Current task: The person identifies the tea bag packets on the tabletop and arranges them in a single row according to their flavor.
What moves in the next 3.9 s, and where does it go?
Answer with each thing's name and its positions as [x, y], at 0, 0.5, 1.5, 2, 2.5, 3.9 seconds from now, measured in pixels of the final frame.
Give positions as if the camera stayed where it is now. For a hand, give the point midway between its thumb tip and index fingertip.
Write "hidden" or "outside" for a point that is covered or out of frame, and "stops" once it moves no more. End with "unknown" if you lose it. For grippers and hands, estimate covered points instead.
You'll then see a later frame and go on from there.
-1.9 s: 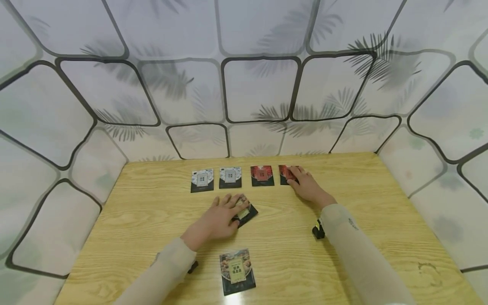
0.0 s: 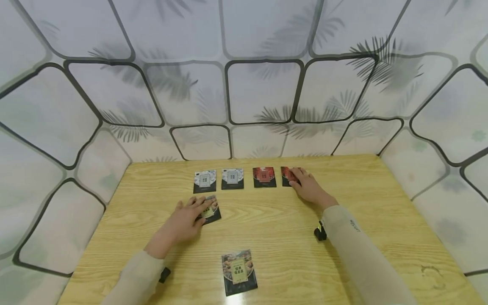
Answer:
green and black tea packet: [208, 210] [197, 211] [185, 209] [179, 202] [178, 196] [180, 191]
left hand: [210, 209] [199, 209] [188, 207] [183, 201] [182, 195] [183, 189]

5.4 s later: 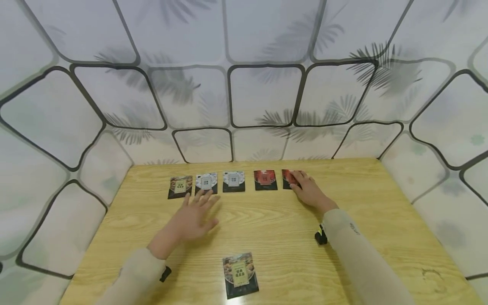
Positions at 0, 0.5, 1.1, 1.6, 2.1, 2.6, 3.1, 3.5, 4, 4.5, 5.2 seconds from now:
green and black tea packet: [240, 274] [240, 274] [238, 272] [231, 259] [220, 244] [204, 234] [197, 231] [179, 224] [163, 219] [153, 215] [151, 210]
left hand: [219, 206] [249, 248] [250, 262] [239, 252] [227, 240] [209, 230] [203, 229] [186, 222] [169, 217] [157, 214] [155, 208]

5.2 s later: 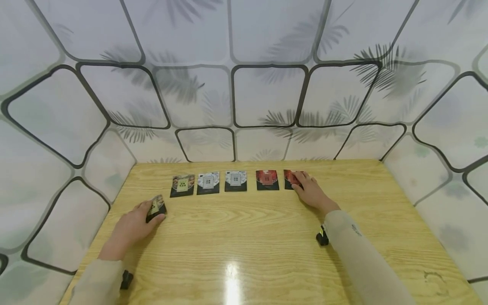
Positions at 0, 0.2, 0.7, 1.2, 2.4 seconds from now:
green and black tea packet: [153, 208] [155, 204] [157, 198] [158, 194] [159, 190]
left hand: [158, 207] [159, 202] [161, 198] [161, 194] [162, 189]

